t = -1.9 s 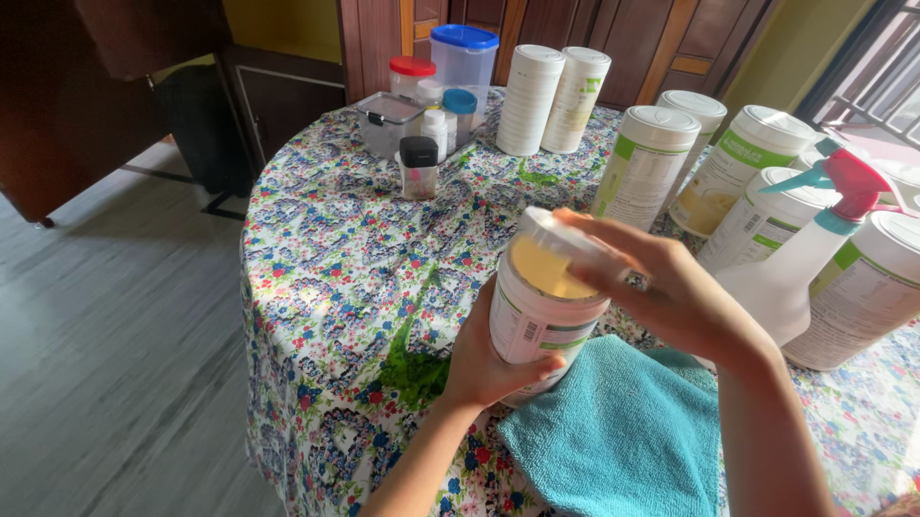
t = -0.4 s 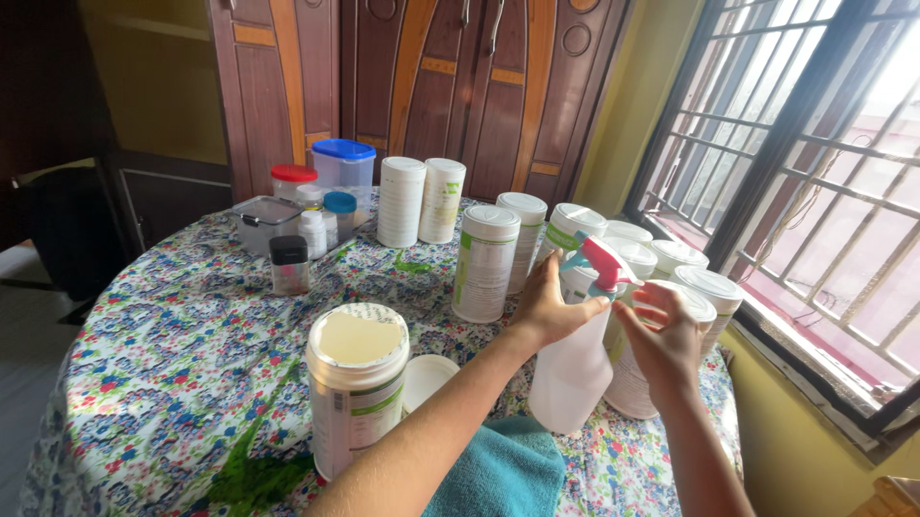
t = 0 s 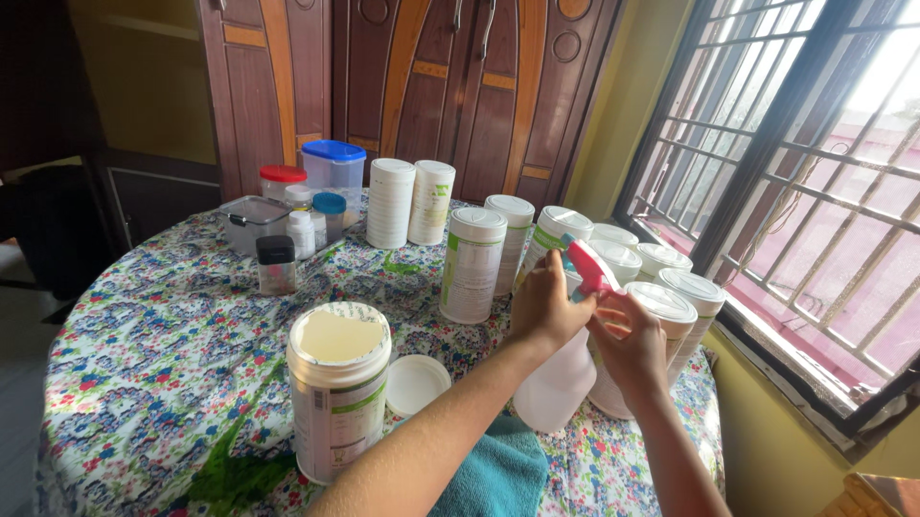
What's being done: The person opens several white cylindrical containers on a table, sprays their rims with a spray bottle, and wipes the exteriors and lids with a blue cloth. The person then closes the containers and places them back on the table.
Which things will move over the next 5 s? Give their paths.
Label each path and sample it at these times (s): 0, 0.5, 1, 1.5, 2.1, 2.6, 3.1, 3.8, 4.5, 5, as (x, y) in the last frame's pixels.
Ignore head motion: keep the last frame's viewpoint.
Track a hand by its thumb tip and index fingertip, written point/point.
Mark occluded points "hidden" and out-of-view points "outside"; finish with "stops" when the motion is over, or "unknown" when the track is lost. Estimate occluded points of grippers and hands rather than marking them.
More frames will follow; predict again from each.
white canister with green label: (339, 393) (339, 393) (339, 393) (335, 406) (329, 396) (333, 398) (336, 395) (337, 387) (315, 401) (328, 391)
spray bottle with pink trigger head: (558, 359) (573, 401) outside outside outside outside outside outside outside outside
left hand: (602, 295)/(563, 261) (628, 319)/(570, 249) (353, 365)/(376, 328) (309, 379)/(322, 365) (285, 361)/(298, 351) (290, 369)/(307, 352) (339, 368)/(340, 355) (300, 372)/(310, 338) (349, 376)/(339, 340) (327, 367)/(333, 344)
right hand: (589, 316)/(600, 295) (575, 315)/(590, 255) (475, 421)/(480, 404) (448, 449)/(437, 405) (456, 446)/(442, 383) (457, 430)/(446, 380) (452, 441)/(426, 388) (452, 435)/(427, 388) (453, 431)/(429, 378) (458, 428)/(432, 384)

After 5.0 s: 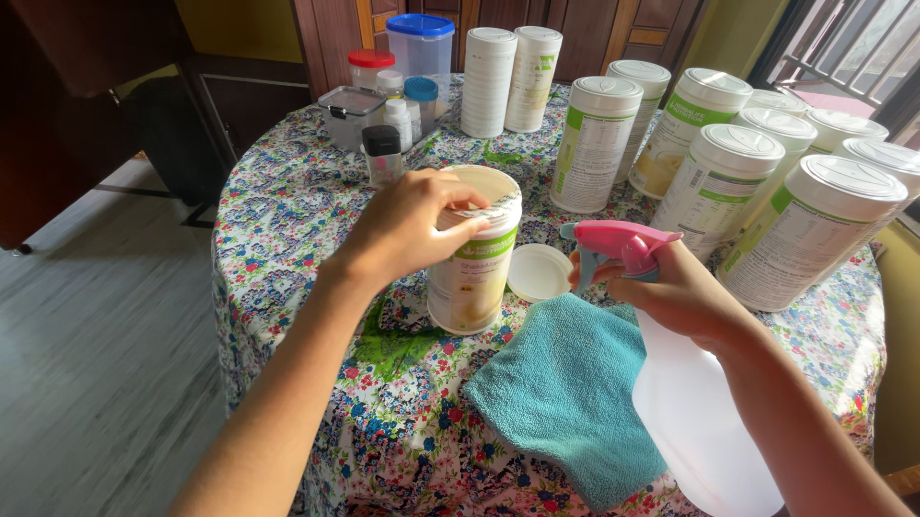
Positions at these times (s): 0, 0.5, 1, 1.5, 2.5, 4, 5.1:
spray bottle with pink trigger head: (693, 381) (694, 383) (690, 388) (688, 390) (745, 268) (697, 213) (689, 215)
blue microfiber cloth: (565, 392) (565, 392) (565, 392) (565, 392) (565, 392) (565, 392) (583, 400)
left hand: (480, 228)/(479, 208) (456, 228)/(460, 212) (460, 222)/(460, 206) (504, 223)/(506, 212) (768, 364)/(713, 217) (673, 253)/(667, 218) (515, 350)/(503, 326)
right hand: (612, 288)/(579, 247) (615, 287)/(588, 248) (603, 293)/(574, 260) (594, 296)/(570, 260) (788, 93)/(757, 88) (705, 266)/(708, 262) (534, 358)/(511, 318)

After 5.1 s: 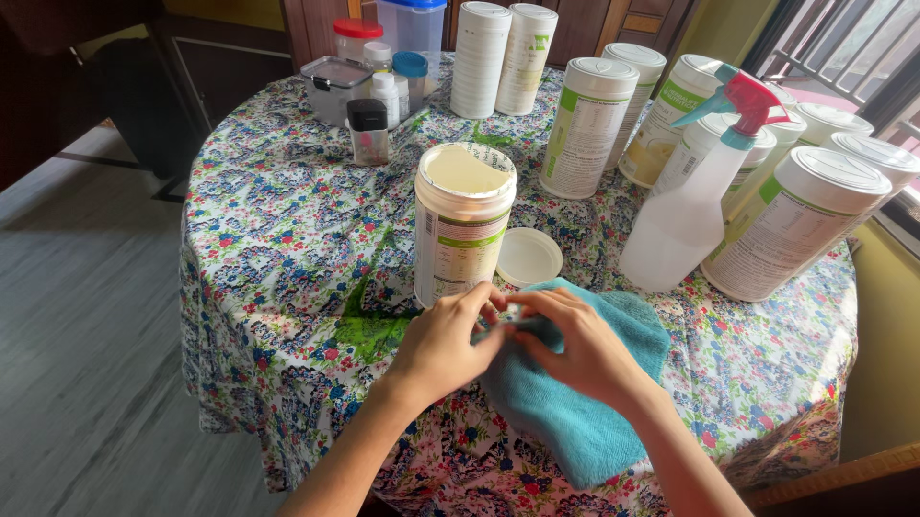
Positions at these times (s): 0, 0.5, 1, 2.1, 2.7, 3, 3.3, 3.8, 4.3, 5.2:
white canister with green label: (461, 230) (461, 230) (460, 228) (496, 284) (496, 284) (491, 286) (481, 281) (480, 275) (485, 276) (488, 283)
blue microfiber cloth: (578, 385) (599, 350) (612, 341) (597, 311) (599, 313) (605, 334) (610, 367) (594, 343) (591, 357) (581, 313)
left hand: (508, 334)/(496, 310) (517, 294)/(509, 280) (483, 273)/(412, 181) (466, 274)/(492, 270) (460, 278)/(479, 270) (456, 277)/(485, 279) (446, 275)/(468, 264) (449, 276)/(478, 279) (450, 279)/(478, 268) (454, 278)/(481, 270)
right hand: (526, 342)/(505, 302) (520, 338)/(533, 266) (575, 280)/(584, 256) (521, 323)/(495, 268) (511, 267)/(501, 241) (533, 273)/(534, 237) (516, 332)/(512, 285) (511, 251)/(511, 214) (488, 318)/(472, 263) (480, 266)/(458, 216)

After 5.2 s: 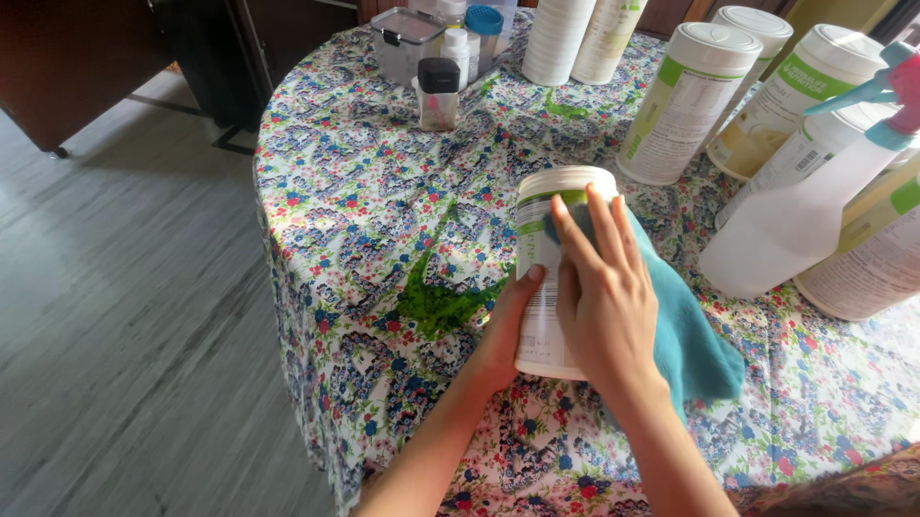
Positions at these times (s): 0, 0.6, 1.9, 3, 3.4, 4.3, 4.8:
blue microfiber cloth: (678, 323) (676, 378) (704, 380) (719, 428) (706, 382) (697, 354) (705, 368)
left hand: (533, 268)/(557, 259) (530, 269)/(545, 252) (533, 278)/(560, 272) (536, 285)/(555, 261) (534, 286)/(560, 265) (541, 286)/(557, 260) (545, 283)/(543, 253)
right hand: (572, 260)/(556, 202) (571, 341)/(573, 274) (632, 243)/(647, 186) (605, 379)/(610, 302) (571, 342)/(553, 275) (578, 301)/(566, 238) (619, 321)/(637, 258)

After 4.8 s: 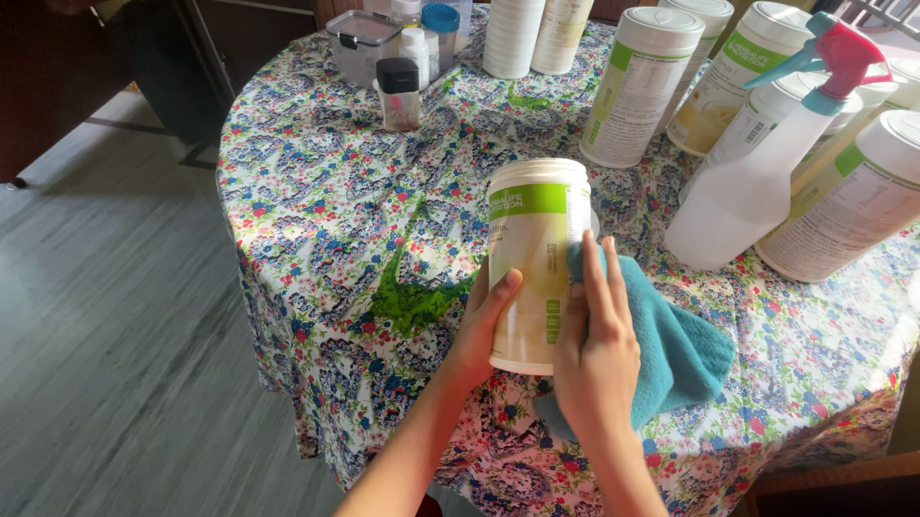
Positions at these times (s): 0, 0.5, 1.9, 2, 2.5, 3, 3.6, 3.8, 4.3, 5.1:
blue microfiber cloth: (661, 337) (665, 332) (660, 362) (664, 366) (656, 364) (662, 353) (661, 331) (660, 333) (664, 358) (670, 367)
left hand: (511, 273)/(510, 245) (502, 277)/(510, 247) (496, 272)/(527, 257) (496, 271)/(530, 267) (491, 271)/(534, 258) (498, 270)/(518, 247) (503, 271)/(520, 254) (503, 274)/(517, 252) (495, 277)/(530, 276) (487, 274)/(518, 266)
right hand: (580, 301)/(591, 239) (568, 233)/(570, 180) (542, 320)/(538, 250) (572, 304)/(580, 242) (519, 338)/(513, 266) (572, 299)/(592, 239) (571, 227)/(584, 165) (575, 261)/(592, 197) (566, 337)/(568, 274) (578, 313)/(597, 267)

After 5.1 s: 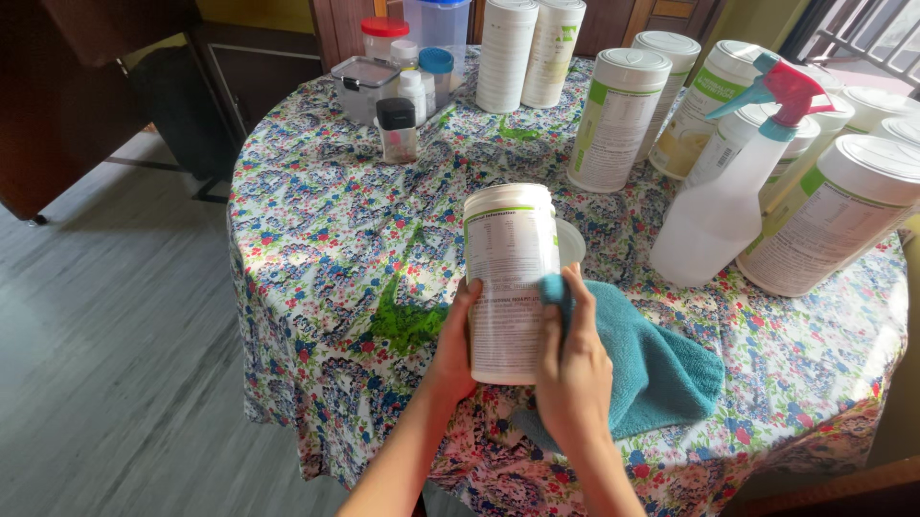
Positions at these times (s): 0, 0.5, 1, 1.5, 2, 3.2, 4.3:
blue microfiber cloth: (640, 362) (621, 345) (633, 345) (631, 317) (635, 362) (630, 380) (636, 367)
left hand: (474, 284)/(504, 276) (472, 284)/(504, 266) (479, 281)/(497, 267) (486, 285)/(496, 261) (472, 282)/(487, 264) stops
right hand: (555, 315)/(572, 273) (502, 334)/(501, 278) (555, 296)/(571, 252) (536, 232)/(540, 186) (546, 324)/(555, 273) (522, 361)/(515, 308) (560, 313)/(570, 277)

